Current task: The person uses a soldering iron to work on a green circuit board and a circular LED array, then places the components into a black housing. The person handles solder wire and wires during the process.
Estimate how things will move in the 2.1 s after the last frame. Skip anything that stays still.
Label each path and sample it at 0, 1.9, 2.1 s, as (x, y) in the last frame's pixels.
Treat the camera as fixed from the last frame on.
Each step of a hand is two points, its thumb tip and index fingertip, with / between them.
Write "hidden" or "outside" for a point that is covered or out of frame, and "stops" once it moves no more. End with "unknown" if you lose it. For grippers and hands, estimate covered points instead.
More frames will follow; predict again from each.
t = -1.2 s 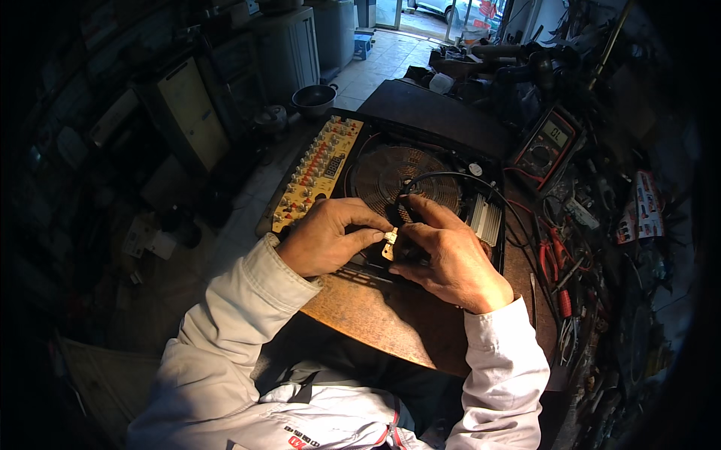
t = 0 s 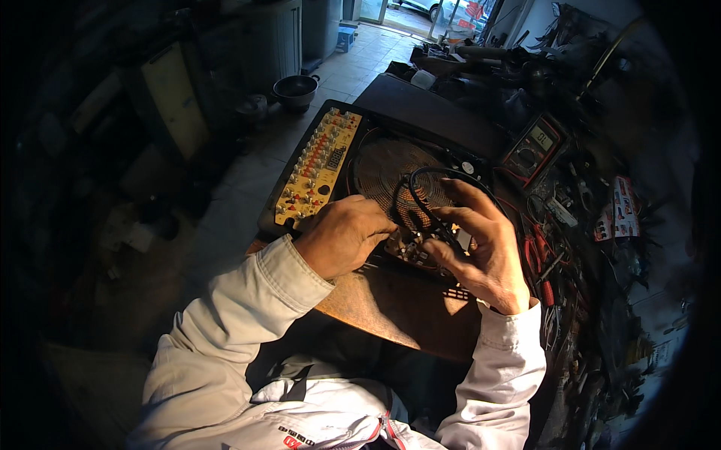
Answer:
black power cord: (451, 172) (536, 360) (536, 360)
yellow main circuit board with heat sink: (415, 247) (450, 259) (450, 259)
left hand: (385, 237)/(393, 227) (322, 247)/(299, 258) (352, 258)/(323, 268)
right hand: (427, 246)/(436, 211) (504, 437)/(513, 435) outside

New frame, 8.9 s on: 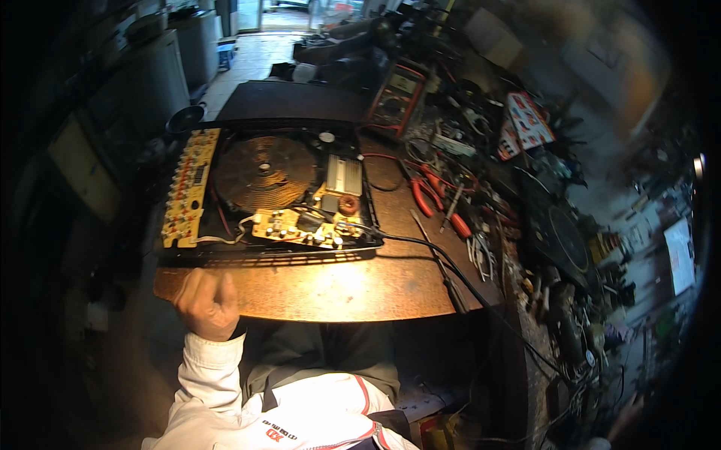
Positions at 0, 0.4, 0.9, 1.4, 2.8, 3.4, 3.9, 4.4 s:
black-handled screwdriver: (442, 270) (442, 270) (450, 269) (440, 306) (222, 166) (217, 154) (201, 166) (442, 260)
left hand: (224, 272)/(214, 292) (225, 273)/(216, 293) (234, 280)/(226, 294) (251, 284)/(233, 307) (226, 293)/(220, 301) (227, 299)/(221, 302) (229, 299)/(220, 305) (206, 294)/(204, 303)

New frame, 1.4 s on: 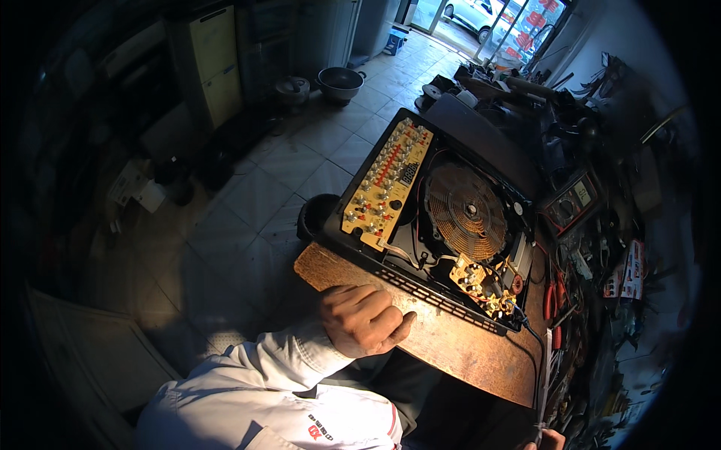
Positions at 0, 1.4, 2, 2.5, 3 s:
black-handled screwdriver: (544, 399) (457, 192) (441, 167) (442, 180) (551, 365)
left hand: (407, 311)/(378, 323) (374, 304)/(361, 306) (370, 309)/(362, 309) (371, 309)/(358, 310) (357, 298)/(343, 300)
right hand: (536, 436)/(541, 422) (464, 255)/(477, 225) (443, 207)/(454, 185) (454, 248)/(469, 217) (528, 407)/(542, 393)

